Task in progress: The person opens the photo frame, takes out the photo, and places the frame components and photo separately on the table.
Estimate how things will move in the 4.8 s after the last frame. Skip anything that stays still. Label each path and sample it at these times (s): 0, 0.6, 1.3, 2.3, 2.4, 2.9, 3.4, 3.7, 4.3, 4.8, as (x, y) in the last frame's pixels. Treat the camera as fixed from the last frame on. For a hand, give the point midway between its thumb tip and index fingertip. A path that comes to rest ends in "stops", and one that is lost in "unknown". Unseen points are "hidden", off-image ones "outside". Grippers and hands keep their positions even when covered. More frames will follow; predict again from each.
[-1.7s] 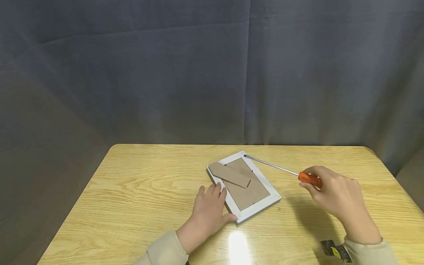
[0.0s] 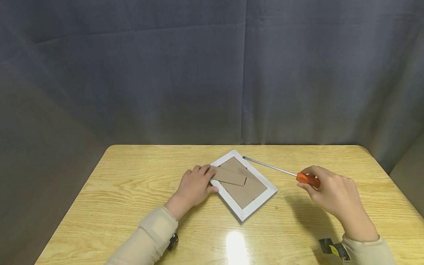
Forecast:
orange-handled screwdriver: (297, 176) (298, 176) (299, 176) (299, 176) (299, 176) (296, 178) (281, 185) (276, 188) (271, 182) hidden
left hand: (218, 176) (219, 183) (218, 190) (223, 195) stops
right hand: (296, 178) (296, 178) (298, 178) (298, 178) (298, 178) (295, 180) (281, 186) (277, 189) (275, 183) unknown

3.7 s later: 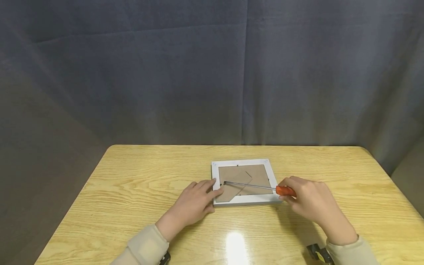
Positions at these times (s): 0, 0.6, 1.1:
orange-handled screwdriver: (277, 189) (272, 182) hidden

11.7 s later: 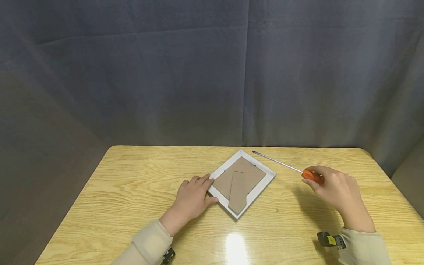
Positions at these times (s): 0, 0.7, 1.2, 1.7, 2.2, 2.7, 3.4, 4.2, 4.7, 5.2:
orange-handled screwdriver: (303, 173) (303, 174) (302, 174) (302, 174) (300, 174) (292, 176) (292, 176) (305, 175) (323, 175) (337, 179)
left hand: (216, 186) (220, 192) (221, 204) (229, 204) (227, 203) (226, 193) (226, 195) stops
right hand: (300, 174) (300, 174) (299, 174) (298, 175) (297, 175) (291, 177) (290, 177) (301, 176) (319, 176) (331, 179)

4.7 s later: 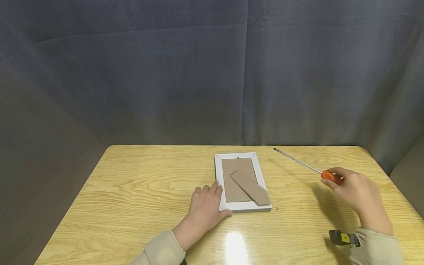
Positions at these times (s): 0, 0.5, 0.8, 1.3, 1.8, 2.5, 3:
orange-handled screwdriver: (323, 174) (336, 177) (335, 181) (334, 187) stops
right hand: (318, 174) (330, 177) (329, 180) (328, 185) (329, 186) (323, 173) unknown

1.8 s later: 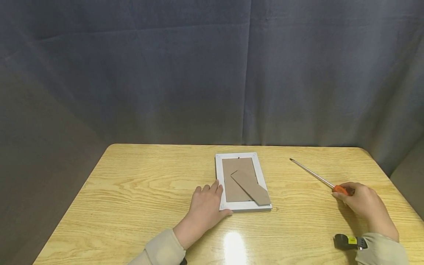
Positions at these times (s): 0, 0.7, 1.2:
right hand: (329, 186) (323, 174) unknown

